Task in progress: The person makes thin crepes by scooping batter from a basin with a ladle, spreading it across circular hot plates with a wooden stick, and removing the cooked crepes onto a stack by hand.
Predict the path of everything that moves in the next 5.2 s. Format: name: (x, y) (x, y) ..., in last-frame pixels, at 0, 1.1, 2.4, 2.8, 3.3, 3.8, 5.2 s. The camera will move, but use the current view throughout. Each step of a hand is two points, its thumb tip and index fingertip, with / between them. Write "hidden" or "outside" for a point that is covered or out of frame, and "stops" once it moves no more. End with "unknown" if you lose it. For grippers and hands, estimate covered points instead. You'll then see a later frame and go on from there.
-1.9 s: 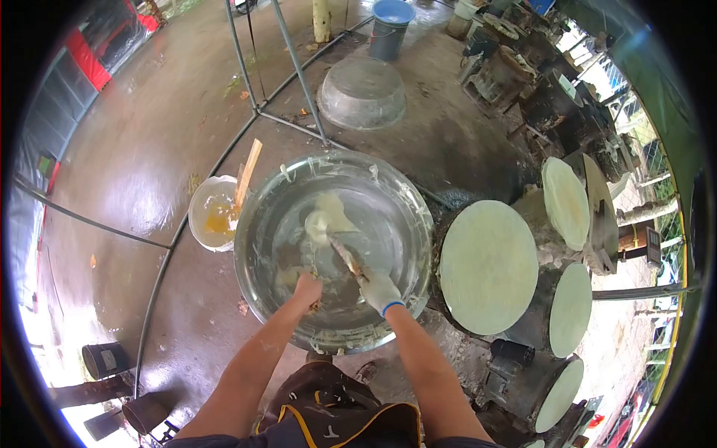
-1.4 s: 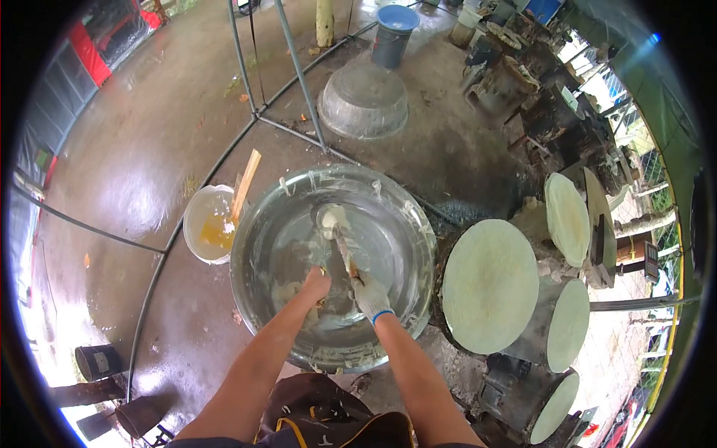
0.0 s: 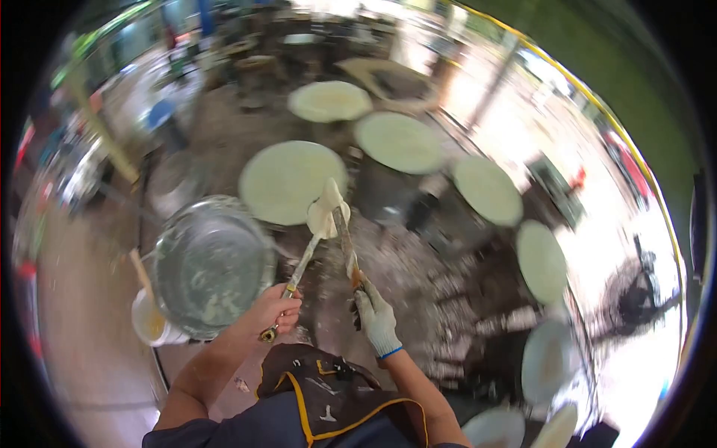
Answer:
long-handled metal ladle: (306, 258) outside (525, 437) (528, 425) (534, 413) (549, 397) (514, 396)
flat wooden spreading stick: (346, 244) outside outside outside outside outside outside
left hand: (299, 301)/(299, 299) outside (528, 404)/(532, 418) (528, 391)/(534, 402) (518, 400)/(524, 400) (523, 407)/(526, 404) (484, 407)/(489, 405)
right hand: (360, 298)/(362, 283) outside outside outside outside outside outside

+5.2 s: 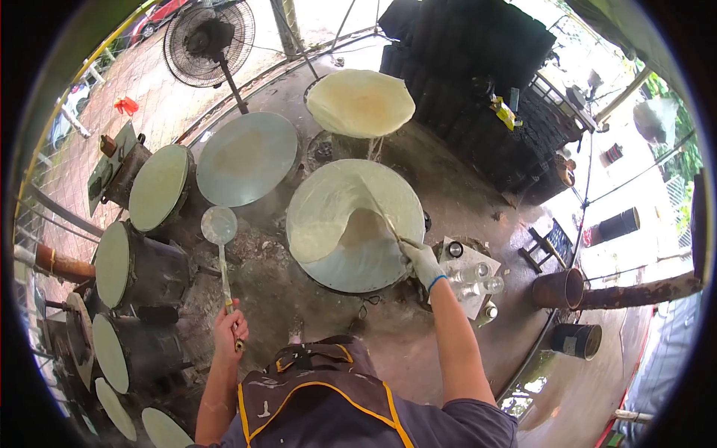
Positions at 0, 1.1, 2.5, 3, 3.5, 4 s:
long-handled metal ladle: (223, 267) (165, 289) (251, 326) (250, 301) (268, 308) (284, 298)
flat wooden spreading stick: (389, 225) (313, 280) (389, 300) (399, 283) (382, 247) (380, 263)
left hand: (236, 313)/(236, 301) (162, 323)/(167, 316) (248, 369)/(250, 362) (242, 343)/(245, 336) (257, 345)/(261, 342) (281, 332)/(279, 332)
right hand: (394, 252)/(390, 248) (291, 295)/(298, 291) (391, 331)/(396, 322) (381, 304)/(389, 294) (389, 286)/(393, 276) (392, 286)/(390, 277)

